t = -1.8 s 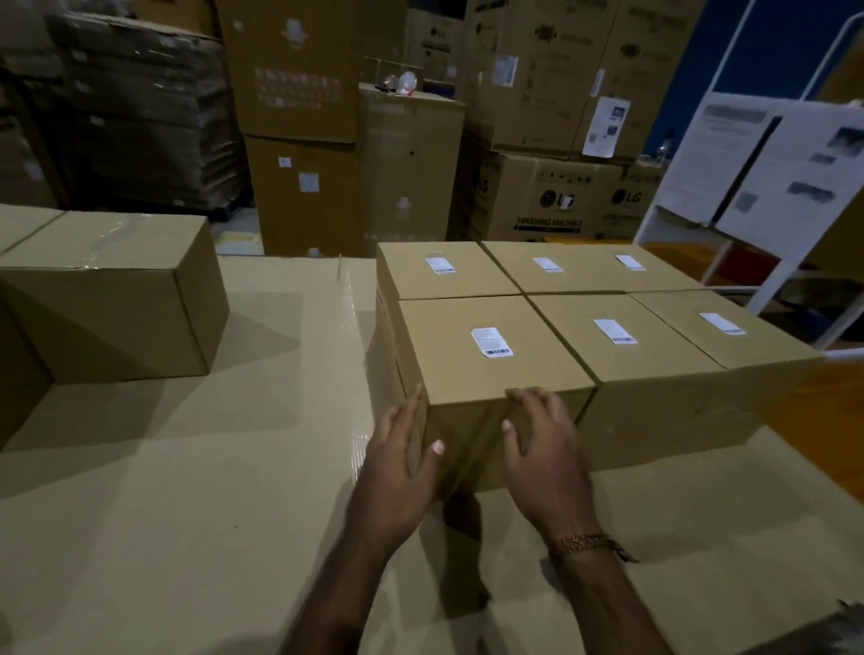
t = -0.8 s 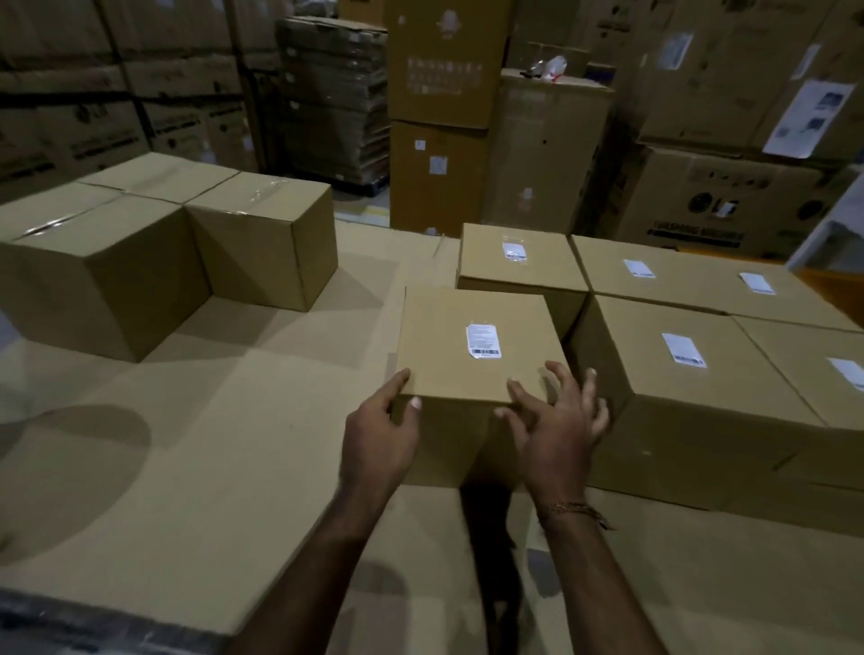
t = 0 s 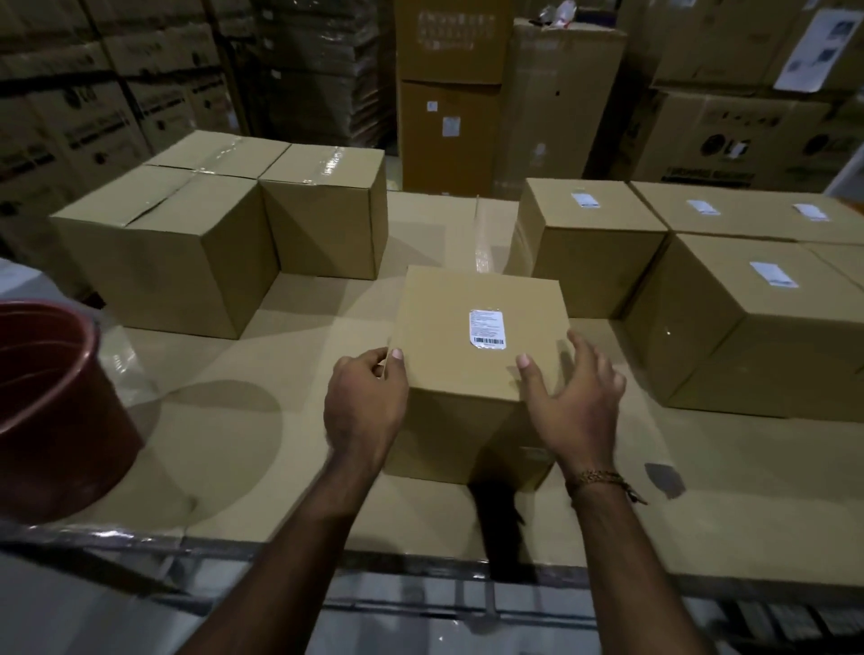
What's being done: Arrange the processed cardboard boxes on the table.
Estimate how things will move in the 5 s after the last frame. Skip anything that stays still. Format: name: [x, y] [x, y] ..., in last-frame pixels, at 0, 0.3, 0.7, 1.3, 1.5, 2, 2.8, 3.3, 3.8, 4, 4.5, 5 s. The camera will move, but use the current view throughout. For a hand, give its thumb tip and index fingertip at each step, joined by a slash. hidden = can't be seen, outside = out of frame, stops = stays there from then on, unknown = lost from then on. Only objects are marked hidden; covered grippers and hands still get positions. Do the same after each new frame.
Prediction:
brown cardboard box: [479, 374] [421, 386] [405, 391] stops
white barcode label: [486, 330] [435, 340] [415, 348] stops
left hand: [391, 347]/[383, 346] [333, 357]/[326, 362] [335, 347]/[298, 330] [396, 349]/[373, 309] stops
right hand: [528, 357]/[573, 334] [476, 368]/[522, 341] [465, 358]/[501, 352] [423, 327]/[429, 326] [423, 327]/[428, 328] [437, 319]/[434, 326] stops

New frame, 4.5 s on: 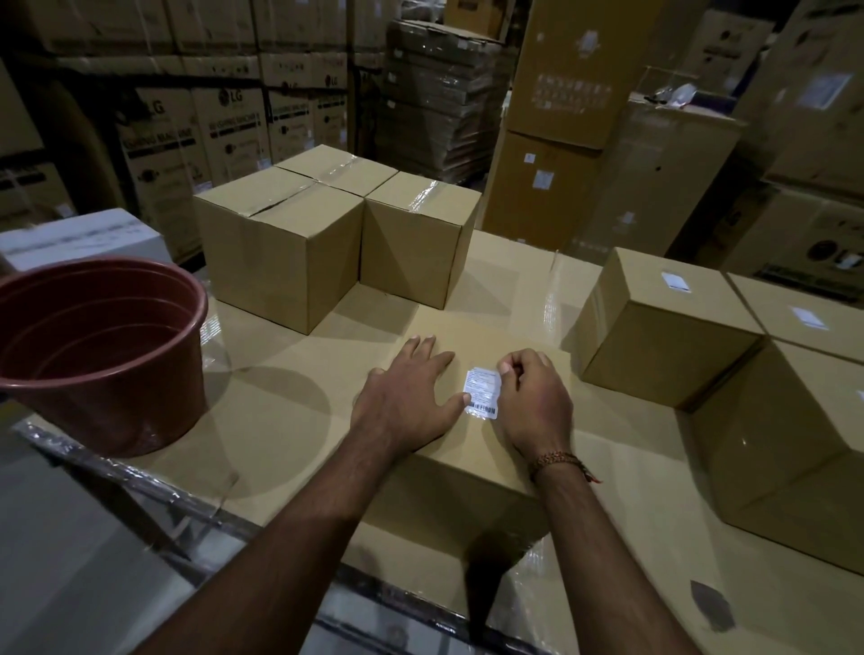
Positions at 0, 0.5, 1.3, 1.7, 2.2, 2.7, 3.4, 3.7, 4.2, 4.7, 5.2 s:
brown cardboard box: [464, 438] [463, 436] [463, 433] [464, 435] [462, 433] [461, 435] [465, 435] [471, 435] [473, 435] [475, 434] [513, 454]
white barcode label: [481, 393] [481, 392] [481, 388] [483, 389] [484, 390] [486, 388] [493, 389] [512, 382] [512, 381] [502, 384] [363, 329]
left hand: [466, 389]/[450, 343] [466, 389]/[450, 343] [466, 389]/[451, 341] [468, 389]/[452, 342] [469, 389]/[452, 342] [477, 408]/[452, 342] [480, 418]/[452, 342] [478, 419]/[451, 344] [479, 418]/[453, 347] [473, 420]/[452, 349] [241, 307]/[251, 278]
right hand: [512, 366]/[506, 373] [514, 366]/[507, 372] [504, 360]/[508, 364] [484, 396]/[510, 347] [487, 389]/[495, 392] [490, 386]/[495, 390] [493, 384]/[496, 382] [504, 377]/[507, 372] [518, 374]/[507, 374] [500, 382]/[506, 383] [335, 312]/[332, 314]

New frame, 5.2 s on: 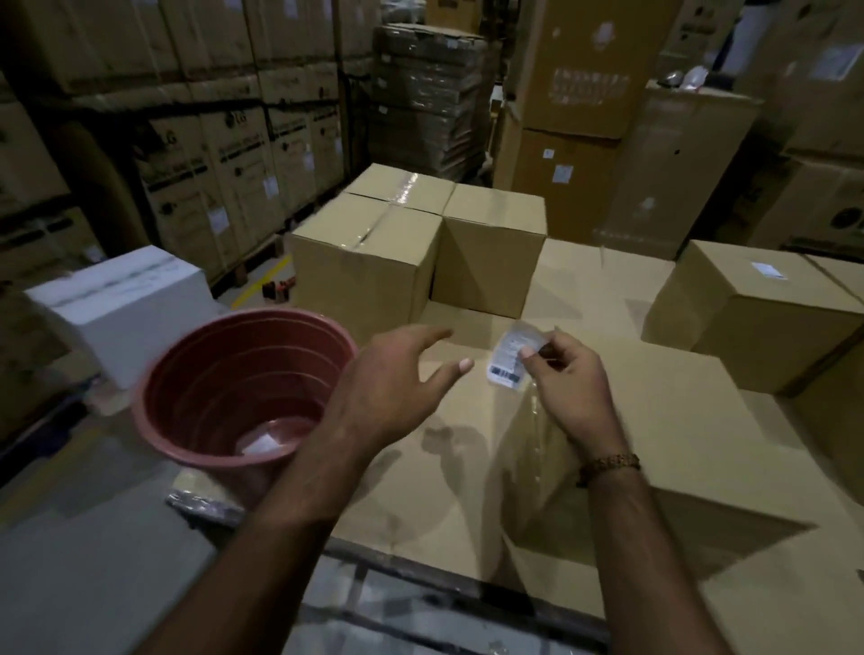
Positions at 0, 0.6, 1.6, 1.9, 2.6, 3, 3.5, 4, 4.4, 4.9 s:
brown cardboard box: [641, 452] [641, 452] [641, 452] [641, 452] [642, 447] [664, 443] [646, 438] [535, 409] [519, 365] [495, 331]
white barcode label: [514, 357] [315, 383] [298, 426] [298, 426] [298, 426] [298, 426] [298, 426] [298, 426] [298, 426] hidden
left hand: [469, 358]/[450, 324] [218, 339]/[207, 320] [211, 349]/[198, 324] [222, 340]/[210, 308] [444, 378]/[427, 349] [542, 435]/[505, 410] [612, 445]/[568, 425] [544, 372]/[507, 345] [515, 323]/[494, 301] [421, 299]/[426, 266]
right hand: [527, 347]/[524, 350] [295, 363]/[303, 360] [288, 352]/[299, 341] [307, 350]/[311, 348] [530, 419]/[583, 382] [639, 427]/[665, 390] [751, 427]/[769, 367] [658, 394]/[664, 362] [608, 342]/[614, 321] [566, 296]/[574, 280]

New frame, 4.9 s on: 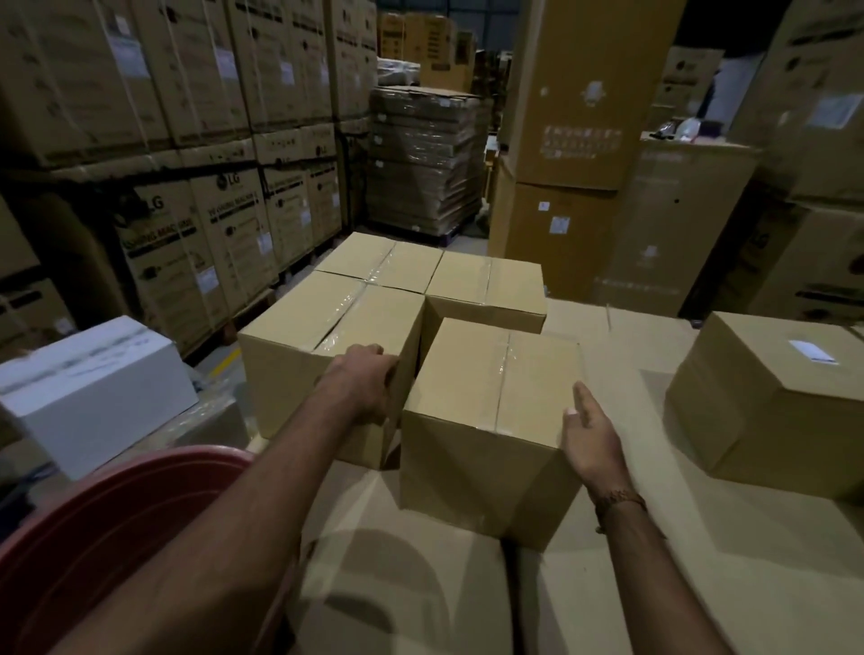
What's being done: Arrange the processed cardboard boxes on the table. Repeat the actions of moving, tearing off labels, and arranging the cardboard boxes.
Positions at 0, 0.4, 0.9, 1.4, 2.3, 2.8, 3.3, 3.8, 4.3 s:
brown cardboard box: [491, 425] [473, 405] [470, 398] [471, 396] [457, 392] stops
brown cardboard box: [776, 401] [776, 401] [776, 401] [776, 401] [776, 401] [776, 401] [776, 401] [751, 396] [724, 401]
left hand: [390, 420]/[399, 374] [398, 395]/[389, 368] [388, 384]/[382, 370] [387, 383]/[385, 369] [666, 506]/[639, 466] [764, 503]/[734, 462] [833, 482]/[799, 444] [849, 422]/[816, 370] [798, 393]/[747, 384]
right hand: [574, 408]/[582, 384] [549, 386]/[560, 365] [542, 375]/[552, 355] [538, 370]/[548, 349] [756, 524]/[736, 505] outside/[857, 530] outside outside outside

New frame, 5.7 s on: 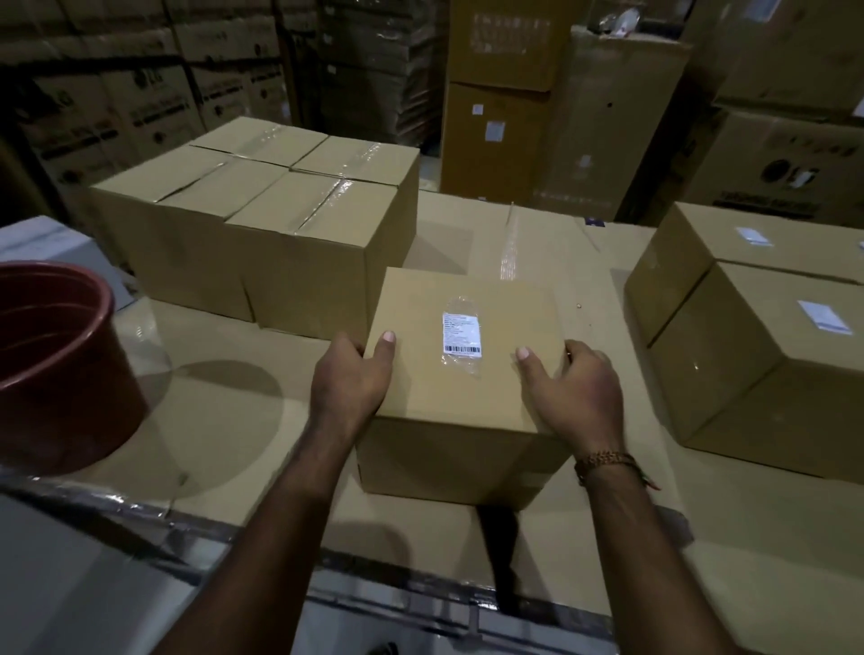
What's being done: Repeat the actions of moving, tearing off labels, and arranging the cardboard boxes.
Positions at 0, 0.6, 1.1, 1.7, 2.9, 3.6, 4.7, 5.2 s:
brown cardboard box: [466, 382] [409, 416] [406, 428] [401, 429] [398, 429] [400, 429] [404, 428] [408, 430]
white barcode label with clear tape: [462, 335] [399, 370] [377, 382] [371, 373] [380, 378] [379, 376] [378, 371] [387, 372]
left hand: [386, 329]/[367, 352] [308, 368]/[288, 392] [335, 369]/[316, 318] [372, 384]/[349, 323] [378, 391]/[348, 322] [377, 392]/[349, 322] [371, 400]/[347, 323] [369, 410]/[349, 325]
right hand: [523, 346]/[553, 356] [469, 388]/[505, 397] [457, 402]/[499, 398] [401, 350]/[405, 350] [414, 340]/[413, 346] [419, 332]/[417, 338] [385, 397]/[400, 388] [384, 395]/[402, 396]

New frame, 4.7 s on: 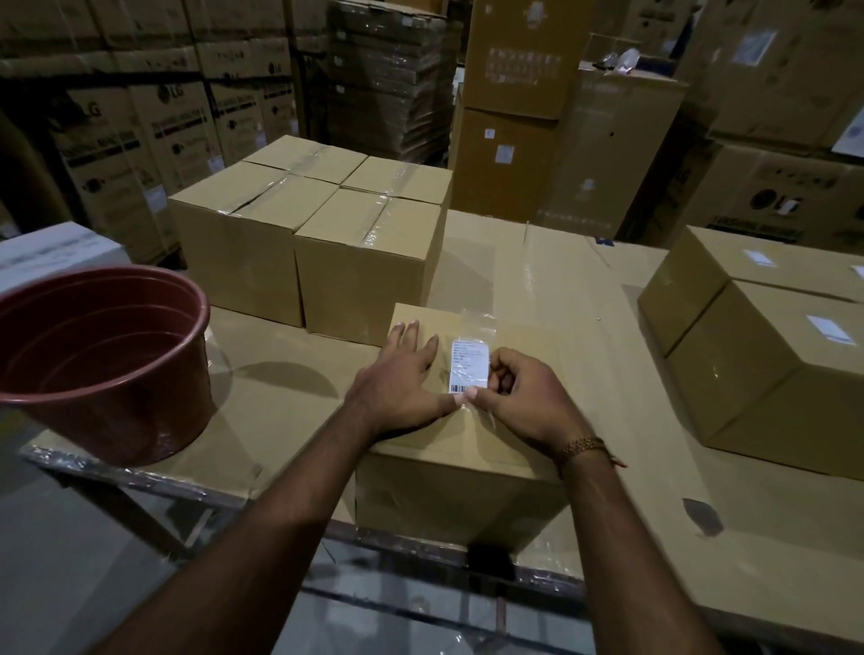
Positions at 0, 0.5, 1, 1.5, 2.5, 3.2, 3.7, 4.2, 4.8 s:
brown cardboard box: [462, 425] [465, 428] [467, 429] [466, 427] [453, 427] [400, 416] stops
white barcode label with clear tape: [468, 367] [473, 368] [485, 357] [502, 349] [506, 335] [233, 303] [206, 349] [181, 400] [181, 400]
left hand: [464, 392]/[433, 326] [463, 401]/[432, 327] [470, 427]/[431, 331] [470, 427]/[432, 331] [457, 402]/[423, 331] [63, 259]/[61, 242] [26, 284]/[35, 275] [14, 284]/[28, 270] [81, 258]/[83, 229]
right hand: [471, 390]/[483, 383] [471, 389]/[483, 391] [477, 378]/[477, 375] [491, 371]/[490, 352] [498, 341]/[485, 332] [159, 295]/[165, 285] [117, 328]/[125, 324] [106, 336]/[138, 328] [185, 300]/[195, 305]

